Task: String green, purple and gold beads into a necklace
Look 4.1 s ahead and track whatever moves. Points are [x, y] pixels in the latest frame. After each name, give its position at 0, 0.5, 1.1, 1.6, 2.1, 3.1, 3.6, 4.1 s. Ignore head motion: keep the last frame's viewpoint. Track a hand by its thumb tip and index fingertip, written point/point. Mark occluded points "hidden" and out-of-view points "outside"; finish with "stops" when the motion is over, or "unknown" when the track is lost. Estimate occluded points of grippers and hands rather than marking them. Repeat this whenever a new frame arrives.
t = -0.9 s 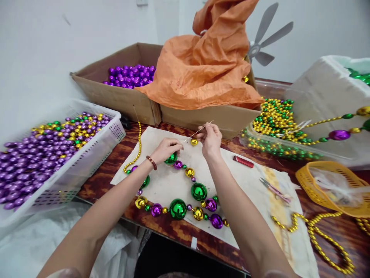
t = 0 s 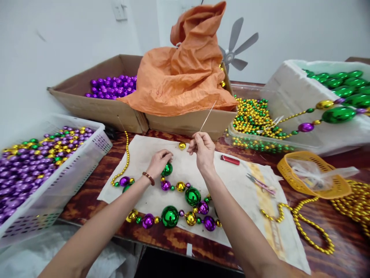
long beading needle: [208, 117] [199, 126] [187, 133] [170, 155] [169, 155] [170, 142] hidden hidden
medium gold bead: [182, 145] [182, 145] [172, 143] [156, 135] [156, 135] [175, 152] hidden hidden
small green bead: [205, 167] [205, 167] [205, 167] [205, 167] [205, 167] [205, 167] [202, 154] [199, 139]
left hand: [172, 155]/[172, 158] [176, 150]/[178, 150] [175, 140]/[175, 137] [153, 131]/[156, 132] [152, 131]/[154, 132] [174, 147]/[172, 141] unknown
right hand: [197, 132]/[195, 138] [192, 141]/[191, 145] [186, 153]/[185, 152] [179, 165]/[177, 167] [178, 167]/[175, 169] [177, 161]/[176, 163] unknown

